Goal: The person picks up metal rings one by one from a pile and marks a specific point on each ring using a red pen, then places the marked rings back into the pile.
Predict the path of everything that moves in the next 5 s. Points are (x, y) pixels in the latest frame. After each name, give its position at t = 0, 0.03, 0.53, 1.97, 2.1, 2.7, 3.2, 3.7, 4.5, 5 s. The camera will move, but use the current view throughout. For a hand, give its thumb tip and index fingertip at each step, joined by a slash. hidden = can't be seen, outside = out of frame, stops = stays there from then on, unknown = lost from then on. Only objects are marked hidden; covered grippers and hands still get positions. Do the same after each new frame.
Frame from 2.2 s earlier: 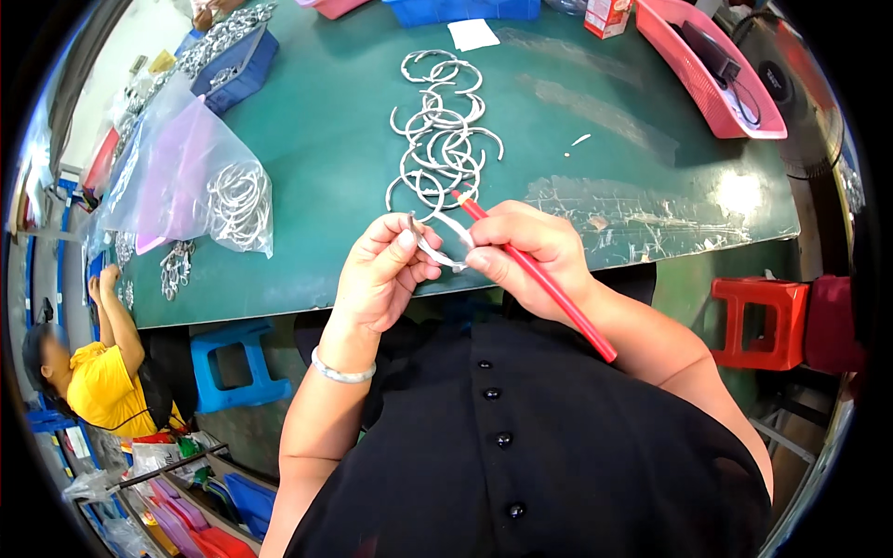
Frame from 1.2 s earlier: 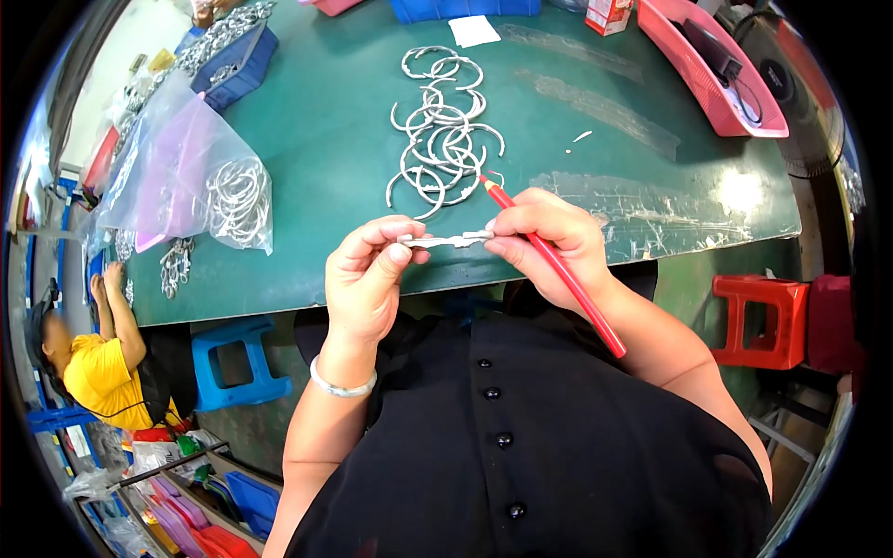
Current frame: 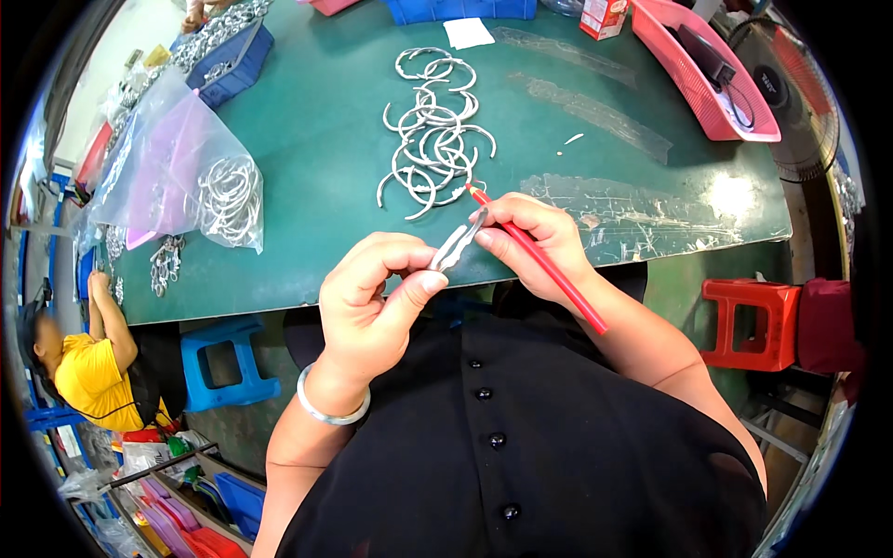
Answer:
red marking pencil: (539, 257) (539, 258) (544, 248) (539, 249) (546, 243) (551, 229) (542, 236) (543, 231) (569, 213) (568, 212)
silver open bangle: (458, 241) (460, 245) (474, 256) (432, 231) (438, 231) (447, 237) (446, 240) (444, 237) (440, 233) (415, 228)
left hand: (437, 276)/(429, 259) (439, 279)/(431, 262) (444, 307)/(459, 289) (395, 240)/(408, 242) (403, 238)/(414, 243) (418, 237)/(423, 245) (420, 238)/(425, 247) unknown
right hand: (482, 236)/(479, 219) (482, 236)/(479, 219) (488, 228)/(483, 212) (489, 224)/(482, 206) (496, 215)/(484, 194) (483, 238)/(487, 237) (470, 251)/(480, 249) (472, 248)/(480, 249) (535, 182)/(505, 184) (538, 181)/(507, 178)

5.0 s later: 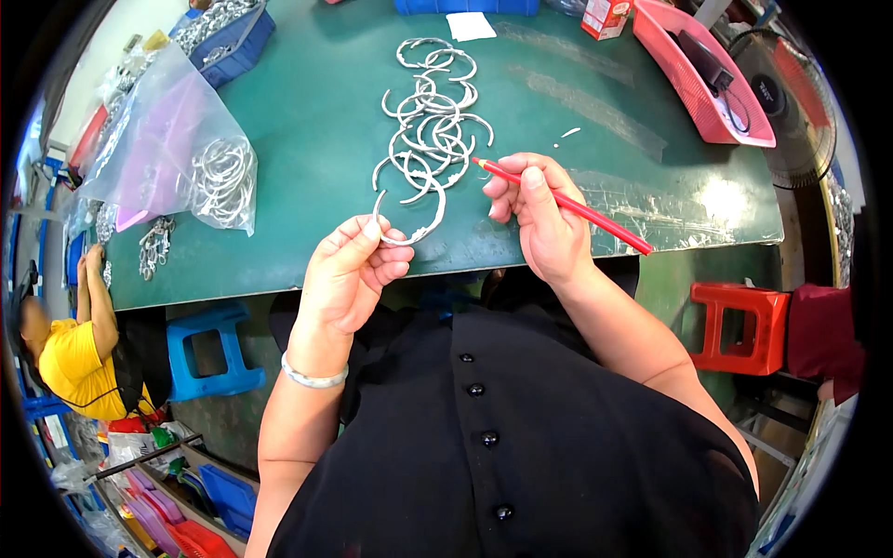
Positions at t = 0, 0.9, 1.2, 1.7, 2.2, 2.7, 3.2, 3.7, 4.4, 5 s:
red marking pencil: (564, 201) (561, 204) (560, 203) (559, 207) (560, 209) (561, 210) (561, 213) (567, 209) (564, 219) (557, 223)
silver open bangle: (409, 212) (101, 126) hidden hidden hidden hidden hidden hidden hidden hidden
silver open bangle: hidden hidden hidden hidden (429, 163) (413, 166) (436, 162) (457, 202) (437, 199) (435, 208)
left hand: (370, 220)/(383, 224) (93, 132)/(91, 124) (169, 104)/(169, 87) (404, 154)/(392, 150) (400, 183)/(395, 179) (388, 186)/(386, 178) (399, 183)/(406, 174) (412, 221)/(430, 205) (397, 215)/(420, 221) (391, 222)/(415, 224)

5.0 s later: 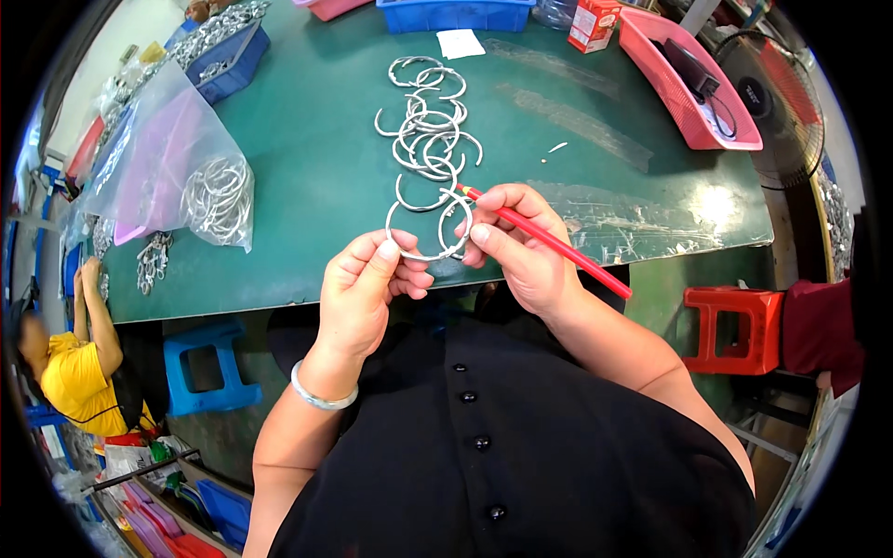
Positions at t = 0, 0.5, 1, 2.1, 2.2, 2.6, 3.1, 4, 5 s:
red marking pencil: (546, 239) (515, 293) (504, 299) (537, 254) (537, 253) (540, 250) (554, 241) (551, 245) (565, 229)
silver open bangle: (428, 226) (410, 257) (406, 261) (454, 248) (458, 246) (422, 223) (428, 229) stops
left hand: (387, 240)/(409, 242) (387, 249)/(406, 228) (390, 253)/(412, 233) (431, 276)/(431, 272) (440, 279)/(438, 274) (394, 227)/(408, 240) stops
right hand: (482, 229)/(481, 206) (456, 274)/(455, 254) (443, 279)/(447, 258) (478, 234)/(477, 227) (477, 232)/(475, 227) (482, 222)/(475, 210) (490, 229)/(492, 233) (482, 239)/(495, 242) (511, 212)/(514, 217)

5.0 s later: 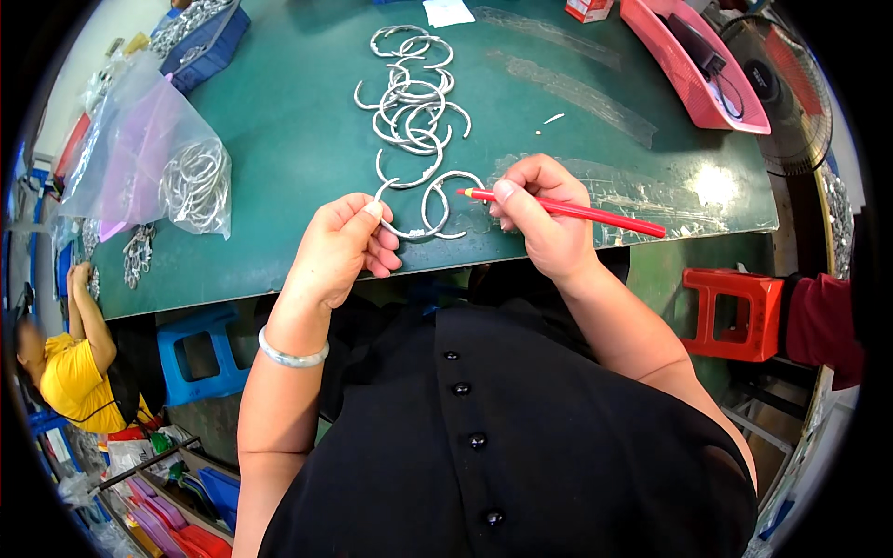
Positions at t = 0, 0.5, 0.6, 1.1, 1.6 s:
silver open bangle: (412, 209) (311, 151) (198, 102) hidden hidden
left hand: (377, 199)/(391, 218) (262, 164)/(284, 176) (154, 145)/(172, 143) (79, 145)/(79, 129) (425, 202)/(422, 189)
right hand: (501, 188)/(506, 194) (521, 178)/(521, 183) (523, 178)/(522, 183) (521, 173)/(510, 175) (536, 165)/(512, 159)

